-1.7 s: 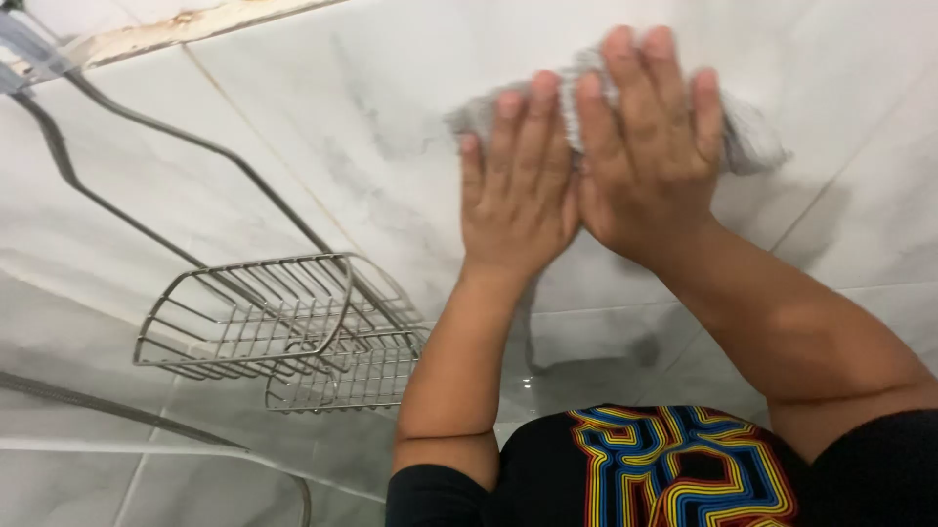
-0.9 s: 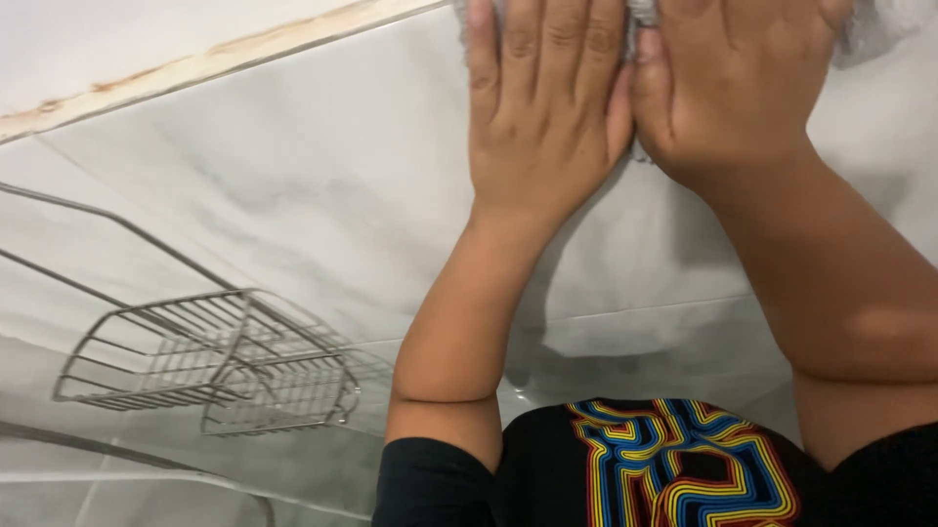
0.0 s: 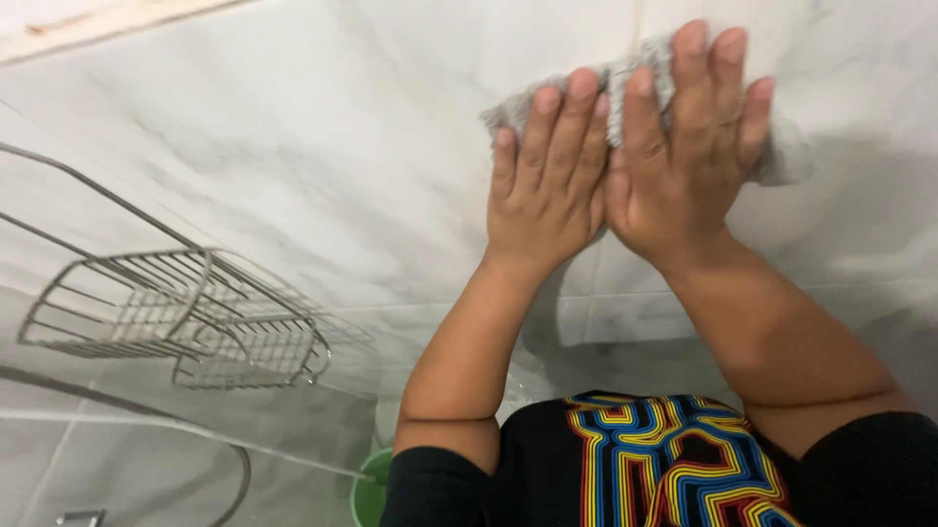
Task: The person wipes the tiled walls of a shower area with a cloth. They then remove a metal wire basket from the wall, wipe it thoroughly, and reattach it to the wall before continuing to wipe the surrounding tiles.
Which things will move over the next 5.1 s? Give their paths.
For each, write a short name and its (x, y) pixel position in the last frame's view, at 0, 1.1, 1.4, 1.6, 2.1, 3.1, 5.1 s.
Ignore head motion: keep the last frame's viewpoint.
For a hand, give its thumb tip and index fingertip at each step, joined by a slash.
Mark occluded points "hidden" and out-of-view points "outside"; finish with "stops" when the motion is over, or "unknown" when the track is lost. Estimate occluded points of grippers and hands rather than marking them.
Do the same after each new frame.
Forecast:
light grey cleaning cloth: (638, 114) (718, 158) (687, 115) (623, 144) (714, 199) (726, 163) outside
left hand: (613, 152)/(601, 97) (701, 198)/(717, 143) (665, 165)/(665, 98) (611, 183)/(595, 133) (689, 235)/(702, 193) (692, 198)/(698, 152) (924, 3)/outside
right hand: (621, 127)/(630, 75) (699, 186)/(729, 131) (657, 153)/(680, 69) (610, 157)/(616, 119) (694, 223)/(706, 186) (699, 184)/(722, 136) outside

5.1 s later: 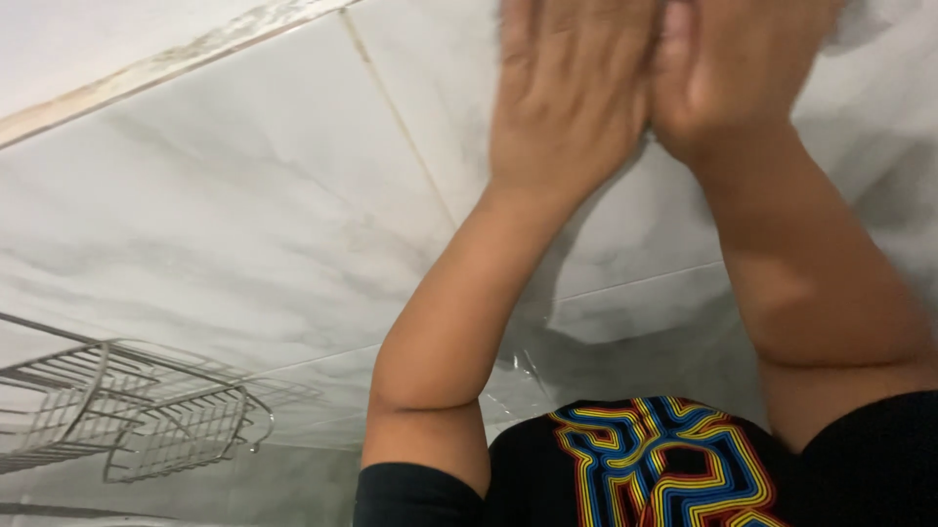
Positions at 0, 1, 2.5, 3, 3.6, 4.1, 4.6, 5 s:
light grey cleaning cloth: (667, 12) (557, 199) (447, 298) (437, 289) (449, 297) (339, 331) (317, 306) (315, 314)
left hand: (649, 45)/outside (549, 240)/(537, 195) (424, 317)/(408, 290) (429, 309)/(413, 277) (450, 320)/(432, 293) (347, 351)/(318, 327) (358, 339)/(317, 324) (334, 343)/(310, 333)
right hand: (704, 12)/outside (546, 233)/(546, 184) (485, 318)/(482, 280) (459, 324)/(461, 277) (459, 318)/(436, 308) (335, 355)/(303, 341) (298, 320)/(256, 309) (292, 343)/(258, 324)

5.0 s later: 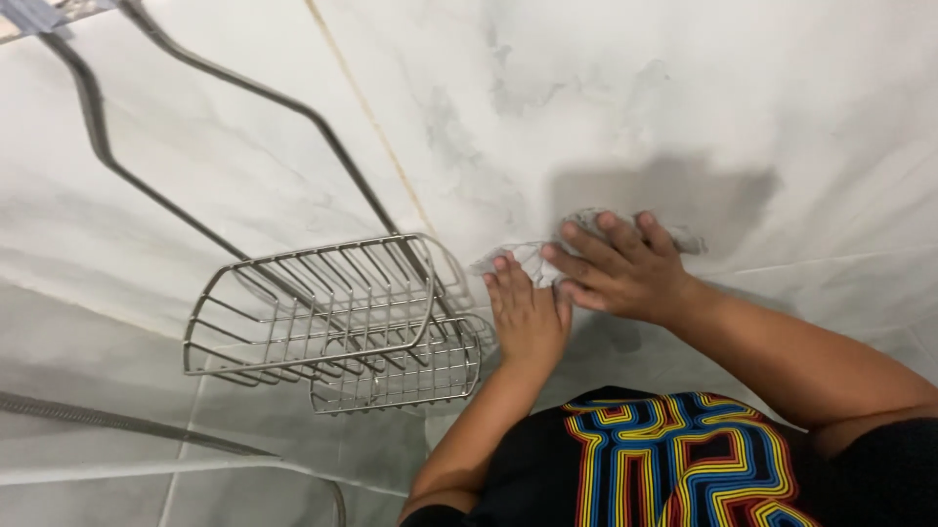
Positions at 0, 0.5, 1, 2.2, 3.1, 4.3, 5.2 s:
light grey cleaning cloth: (575, 246) (521, 215) (525, 228) (480, 309) outside (604, 522) (559, 463)
two-tier metal wire shower basket: (322, 310) (322, 310) (322, 310) (335, 287) (727, 342) (595, 386) (612, 408)
left hand: (562, 285)/(540, 270) (512, 253)/(488, 237) (519, 271)/(508, 242) (301, 361)/(235, 302) (682, 437)/(580, 326) (500, 387)/(523, 368) (560, 481)/(507, 383)
right hand: (563, 275)/(537, 247) (509, 250)/(472, 209) (528, 258)/(507, 215) (462, 208)/(439, 223) (802, 288)/(698, 275) (595, 475)/(564, 449) (575, 497)/(577, 428)

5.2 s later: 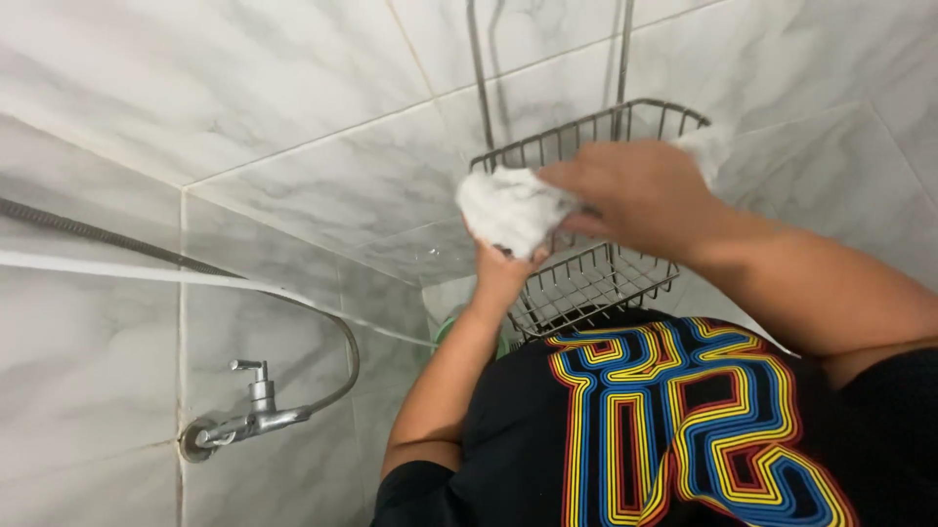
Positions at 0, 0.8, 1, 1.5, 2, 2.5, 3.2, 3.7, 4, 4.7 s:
light grey cleaning cloth: (535, 205) (568, 229) (619, 103) (547, 169) (602, 194) (594, 241) (572, 217) (500, 322) (532, 209) (517, 181)
two-tier metal wire shower basket: (586, 183) (591, 185) (578, 176) (564, 200) (574, 247) (535, 278) (535, 264) (527, 235) (512, 248) (512, 239)
left hand: (542, 256)/(486, 185) (502, 161)/(507, 192) (519, 178)/(507, 201) (509, 199)/(504, 230) (496, 236)/(526, 256) (482, 219)/(479, 252) (450, 198)/(438, 204) (538, 200)/(529, 181) (493, 213)/(514, 198) (431, 228)/(499, 197)
right hand: (552, 229)/(550, 171) (590, 231)/(574, 200) (624, 119)/(638, 68) (574, 174)/(548, 139) (566, 209)/(570, 138) (583, 253)/(583, 186) (577, 215)/(570, 197) (501, 297)/(483, 279) (518, 228)/(510, 185) (540, 218)/(504, 190)

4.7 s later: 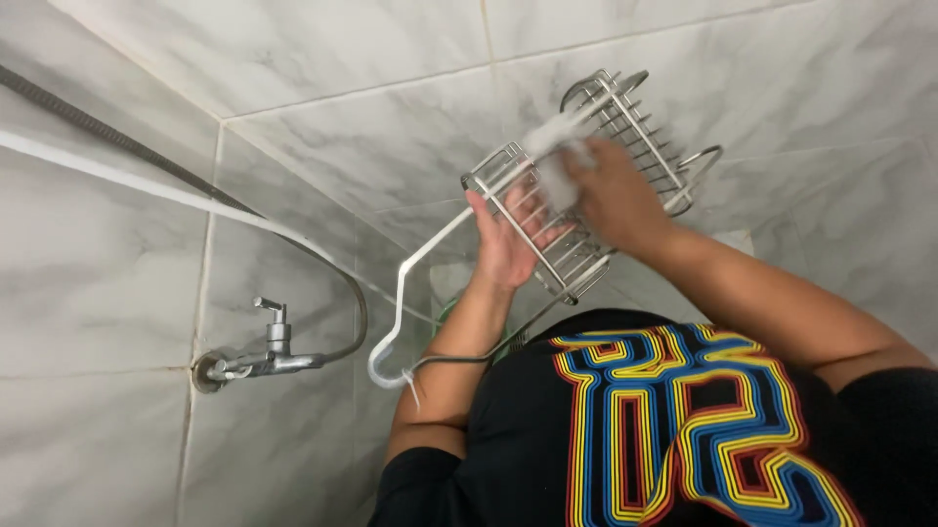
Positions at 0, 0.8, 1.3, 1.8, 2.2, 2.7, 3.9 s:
light grey cleaning cloth: (561, 158) (641, 184) (648, 258) (753, 148) (550, 95) (499, 125) (521, 114)
two-tier metal wire shower basket: (542, 220) (560, 154) (598, 133) (612, 123) (589, 94) (594, 84) outside
left hand: (463, 196)/(536, 175) (441, 121)/(489, 114) (536, 236)/(558, 248) (543, 223)/(560, 215) (527, 196)/(545, 182) (521, 194)/(536, 185) (362, 138)/(378, 112)
right hand: (578, 199)/(547, 166) (642, 159)/(651, 148) (674, 231)/(659, 210) (733, 155)/(747, 130) (536, 130)/(559, 38) (524, 154)/(507, 109) (541, 127)/(533, 55)

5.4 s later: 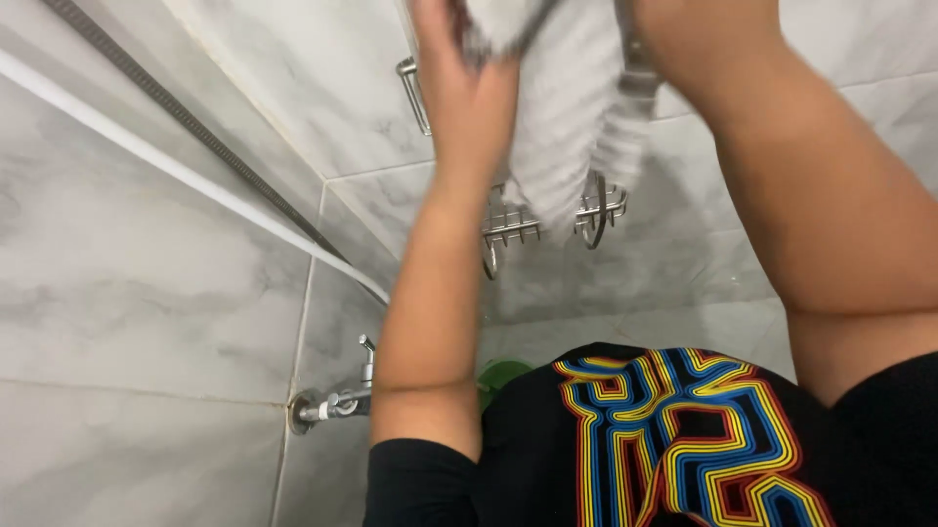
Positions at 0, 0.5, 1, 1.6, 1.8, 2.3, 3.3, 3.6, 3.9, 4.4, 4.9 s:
light grey cleaning cloth: (569, 102) (572, 144) (566, 115) (495, 127) (477, 149) (418, 103) (489, 249) (499, 251) (484, 228) (574, 261) (553, 221)
two-tier metal wire shower basket: (528, 95) (528, 95) (528, 95) (528, 95) (528, 95) (528, 95) (484, 101) (483, 98) (491, 96) (491, 98) (490, 89)
left hand: (510, 54)/outside (555, 56)/outside (568, 162)/(573, 115) (403, 72)/(405, 38) (418, 45)/(375, 3) (437, 132)/(393, 103) (468, 256)/(472, 217) (460, 258)/(447, 208) (474, 257)/(458, 212) (490, 247)/(464, 223) (568, 242)/(557, 237)

